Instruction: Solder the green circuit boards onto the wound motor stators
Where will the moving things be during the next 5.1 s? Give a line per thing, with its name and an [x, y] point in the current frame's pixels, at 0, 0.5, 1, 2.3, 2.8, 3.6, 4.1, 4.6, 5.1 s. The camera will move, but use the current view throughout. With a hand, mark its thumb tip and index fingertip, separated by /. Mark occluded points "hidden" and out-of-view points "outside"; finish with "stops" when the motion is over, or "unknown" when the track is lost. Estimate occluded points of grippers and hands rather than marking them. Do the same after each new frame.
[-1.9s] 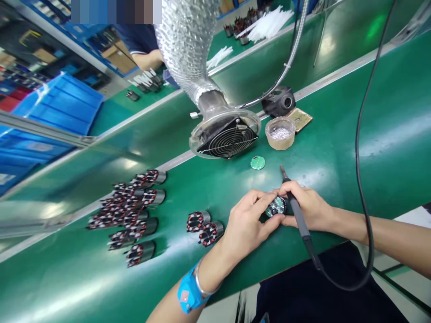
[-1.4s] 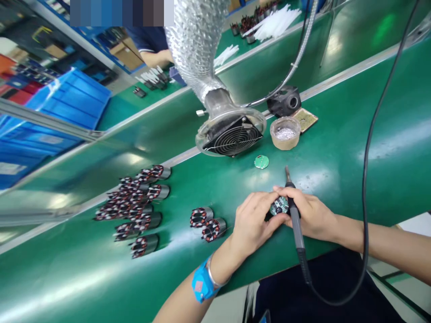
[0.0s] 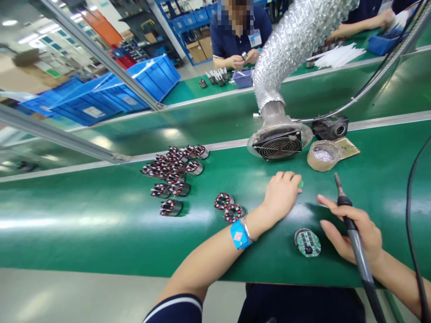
soldering iron: [352, 231] [317, 218] [320, 216] [349, 210] [319, 211] [343, 215] [320, 218] [327, 219] [354, 214]
round green circuit board: [300, 184] [296, 205] hidden [322, 202] [323, 203] [323, 204] [302, 208] [304, 210] [304, 205]
wound motor stator: [234, 214] [236, 214] [290, 205] [303, 208] [299, 206] [298, 206] [297, 211] [302, 215] [304, 211]
left hand: [300, 190]/[300, 176] [234, 225]/[242, 202] [294, 214]/[291, 198] [291, 217]/[284, 186] [280, 210]/[281, 201] [291, 220]/[290, 185] [288, 205]/[291, 201] [298, 217]/[299, 219] [296, 210]/[297, 212]
right hand: [324, 221]/[331, 211] [305, 212]/[299, 203] [302, 212]/[299, 196] [320, 211]/[317, 200] [303, 215]/[298, 197] [329, 211]/[322, 201] [307, 214]/[293, 203] [314, 212]/[294, 203] [327, 200]/[314, 191]

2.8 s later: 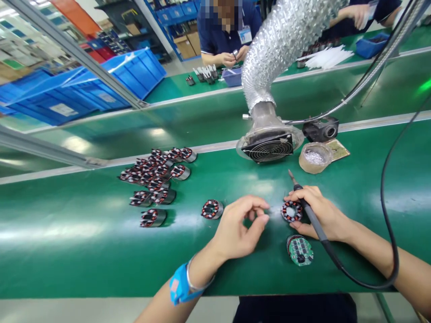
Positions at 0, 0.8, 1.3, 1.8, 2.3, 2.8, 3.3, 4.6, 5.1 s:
soldering iron: [312, 216] [335, 220] [313, 225] [320, 226] [346, 221] [350, 230] [363, 261] [352, 241] [327, 231]
round green circuit board: [315, 208] [316, 208] [294, 215] [296, 216] [297, 211] [297, 211] [297, 210] [297, 210] [293, 212]
wound motor stator: [292, 212] [291, 211] [289, 217] [293, 223] [296, 219] [296, 218] [294, 217] [295, 217] [291, 218]
left hand: [271, 218]/[273, 208] [283, 226]/[282, 189] [280, 212]/[283, 206] [290, 224]/[292, 225] [288, 217]/[290, 218] [288, 216]/[290, 218] [289, 215]/[291, 216] [289, 217]/[290, 217] [287, 223]/[289, 221]
right hand: [296, 220]/[290, 202] [321, 216]/[315, 205] [299, 221]/[285, 209] [307, 219]/[286, 210] [320, 207]/[306, 198] [323, 215]/[311, 196] [338, 246]/[324, 238] [326, 222]/[314, 208] [307, 218]/[294, 211]

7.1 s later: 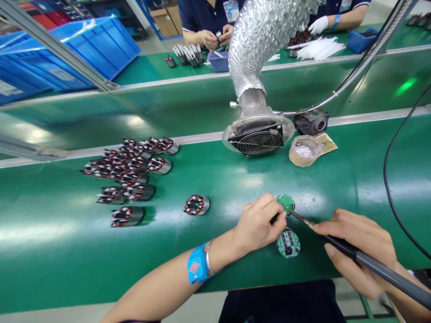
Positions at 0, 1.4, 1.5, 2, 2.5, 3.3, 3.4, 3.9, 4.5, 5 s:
soldering iron: [354, 253] [317, 213] [316, 209] [302, 213] [341, 227] [352, 235] [352, 235] [350, 240] [351, 246] [344, 192]
left hand: [282, 212]/[282, 216] [286, 212]/[284, 214] [287, 209]/[283, 211] [278, 207]/[275, 210] [277, 206]/[278, 209] [281, 203]/[282, 207] stops
right hand: [332, 242]/[316, 232] [297, 209]/[284, 197] [295, 207]/[284, 195] [287, 202]/[279, 200] [315, 217]/[301, 197] [327, 227]/[315, 217] [325, 228]/[314, 219] [324, 230]/[312, 225] [328, 234]/[314, 229] [326, 174]/[320, 162]

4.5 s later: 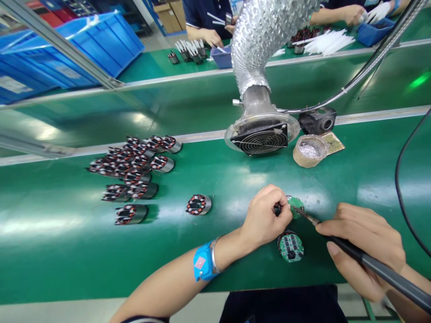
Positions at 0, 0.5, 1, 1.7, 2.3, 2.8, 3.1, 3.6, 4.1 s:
soldering iron: [360, 257] [351, 196] [331, 216] [326, 224] [324, 222] [322, 218] [327, 212] [331, 210] [319, 218]
left hand: [286, 206]/[287, 212] [285, 207]/[286, 212] [287, 218]/[286, 207] [285, 218]/[285, 205] [287, 218]/[285, 200] [288, 219]/[287, 203] [291, 219]/[286, 208] [301, 236]/[292, 203] [299, 225]/[300, 200]
right hand: [334, 241]/[319, 236] [332, 176]/[327, 163] [299, 206]/[294, 206] [302, 218]/[295, 213] [303, 219]/[293, 216] [305, 217]/[290, 212] [304, 216]/[296, 209] [301, 221]/[301, 202] [300, 227]/[299, 206]

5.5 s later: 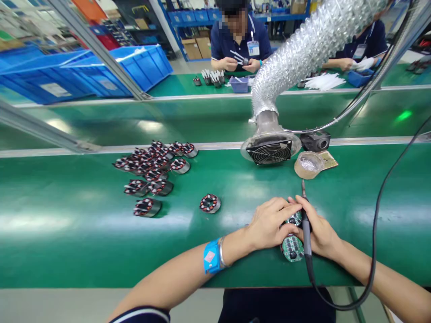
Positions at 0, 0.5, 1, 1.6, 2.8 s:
soldering iron: [306, 230] [321, 225] [311, 228] [314, 227] [335, 217]
wound motor stator: [292, 220] [290, 217] [290, 216] [291, 217] [278, 203]
left hand: [299, 229]/[302, 206] [300, 230]/[295, 203] [296, 233]/[295, 199] [283, 212]/[286, 211] [273, 195]/[287, 193]
right hand: [294, 227]/[298, 197] [295, 225]/[303, 197] [293, 224]/[299, 198] [291, 224]/[297, 200] [312, 207]/[317, 192]

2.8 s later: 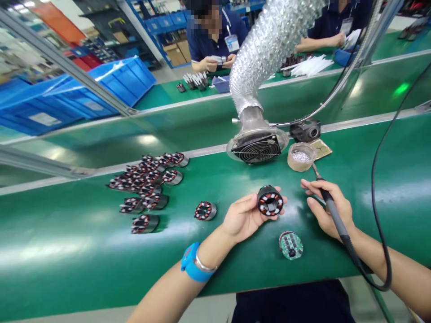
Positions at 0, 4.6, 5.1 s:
bunch of wound motor stators: [145, 182] [183, 193] [176, 197]
left hand: [262, 195]/[279, 190] [147, 161]/[149, 159] [156, 169]/[173, 169]

